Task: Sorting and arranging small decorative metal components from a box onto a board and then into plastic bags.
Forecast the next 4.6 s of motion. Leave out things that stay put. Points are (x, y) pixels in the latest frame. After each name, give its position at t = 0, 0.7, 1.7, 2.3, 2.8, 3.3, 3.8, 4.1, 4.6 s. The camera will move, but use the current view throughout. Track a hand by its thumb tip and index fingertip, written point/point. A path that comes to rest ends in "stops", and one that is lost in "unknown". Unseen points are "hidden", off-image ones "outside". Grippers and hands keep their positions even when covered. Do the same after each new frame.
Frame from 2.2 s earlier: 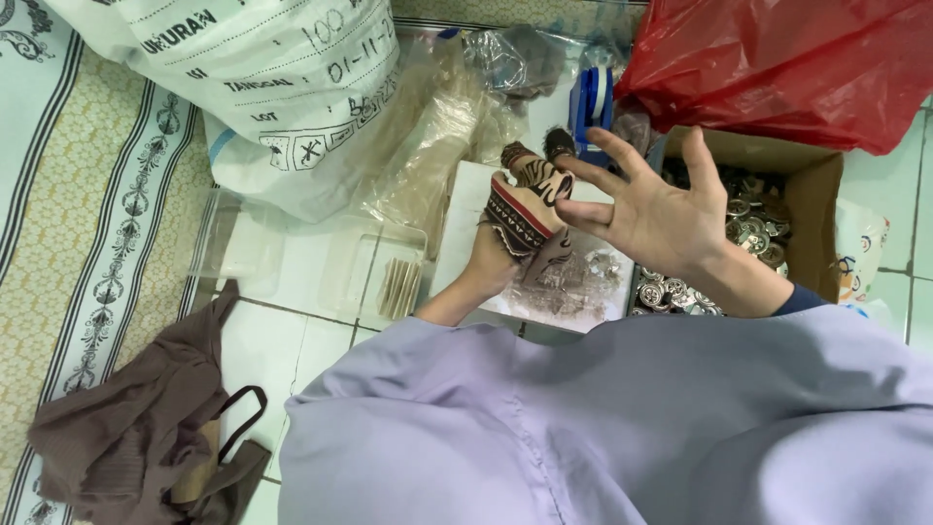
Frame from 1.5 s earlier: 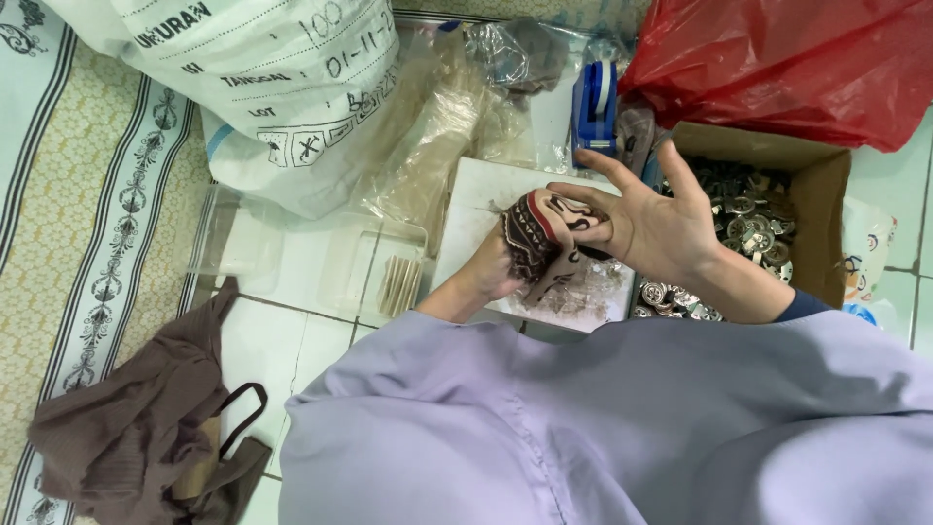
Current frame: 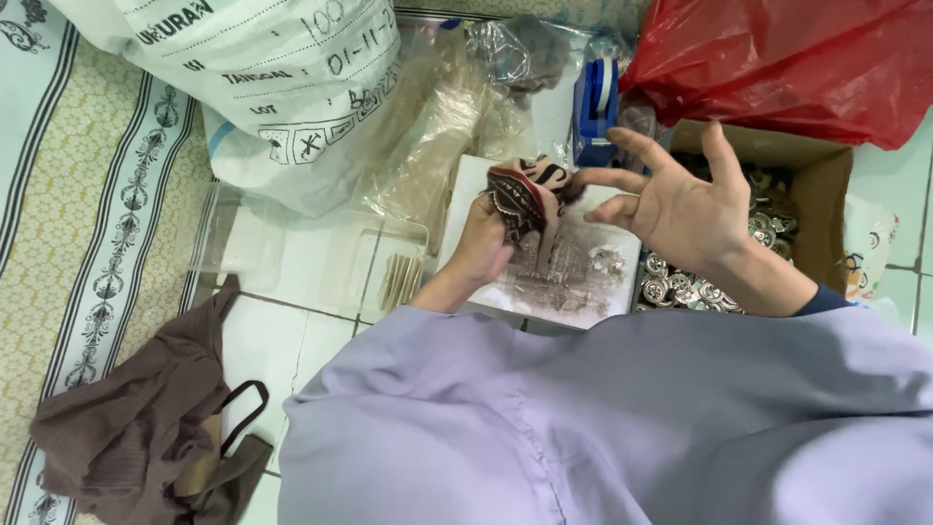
brown patterned knit cloth: (531, 204) (542, 231) (540, 236) (545, 228) (538, 216) (551, 227) stops
left hand: (533, 198)/(532, 199) (531, 226)/(546, 223) (552, 212)/(565, 199) (545, 218)/(551, 237) (541, 212)/(546, 217) (542, 237)/(556, 242) (537, 214)/(560, 212) (551, 209)/(574, 207) (544, 221)/(554, 223)
right hand: (729, 124)/(615, 129) (670, 145)/(558, 175) (663, 147)/(567, 169) (645, 167)/(548, 216) (661, 171)/(560, 211) (648, 173)/(567, 219) (646, 171)/(567, 217) (660, 163)/(577, 204) (629, 181)/(565, 226)

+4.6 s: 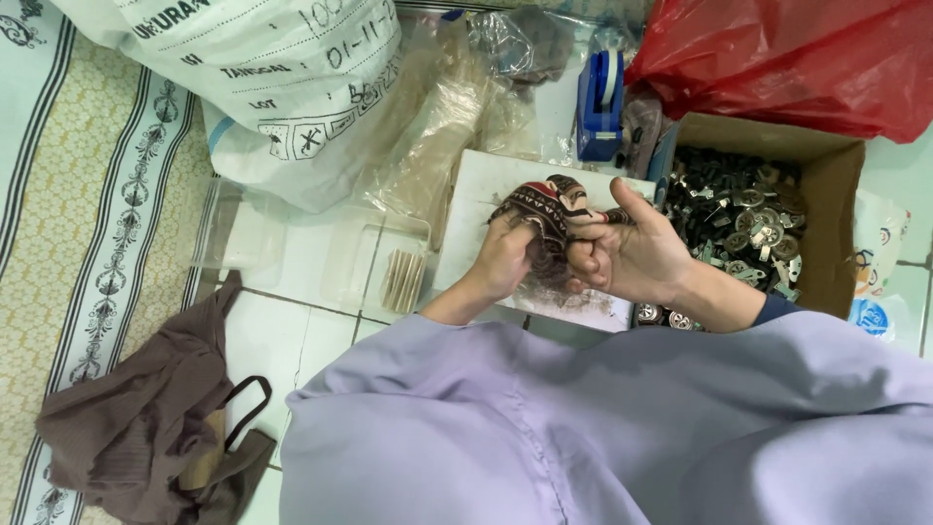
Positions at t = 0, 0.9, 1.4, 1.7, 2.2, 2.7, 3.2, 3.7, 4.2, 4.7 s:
brown patterned knit cloth: (545, 222) (558, 244) (584, 301) (568, 295) (614, 263) (599, 191) (609, 217) (594, 199) (604, 223) (584, 209)
left hand: (543, 219)/(554, 222) (554, 205)/(569, 219) (596, 277)/(571, 296) (574, 253)/(577, 247) (447, 151)/(520, 127) (465, 181)/(561, 145) (476, 191)/(562, 158) (488, 193)/(583, 198) (487, 190)/(587, 195) (495, 193)/(591, 195)
right hand: (630, 179)/(565, 225) (574, 201)/(558, 185) (578, 270)/(538, 230) (578, 243)/(577, 247) (625, 242)/(617, 256) (578, 181)/(594, 236) (607, 182)/(587, 197) (581, 193)/(593, 229) (600, 185)/(614, 238) (570, 209)/(573, 245)

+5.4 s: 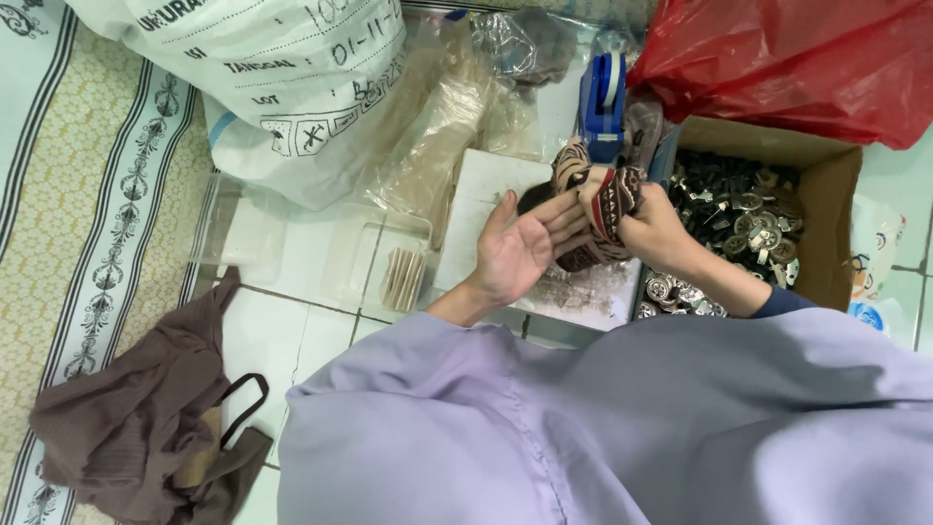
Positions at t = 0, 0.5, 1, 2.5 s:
brown patterned knit cloth: (601, 206) (607, 230) (603, 221) (575, 216)
left hand: (500, 191)/(584, 192) (496, 186)/(583, 181) (489, 200)/(533, 147) (543, 198)/(598, 238)
right hand: (605, 213)/(596, 228) (593, 198)/(602, 237) (583, 192)/(602, 251) (566, 211)/(578, 237)

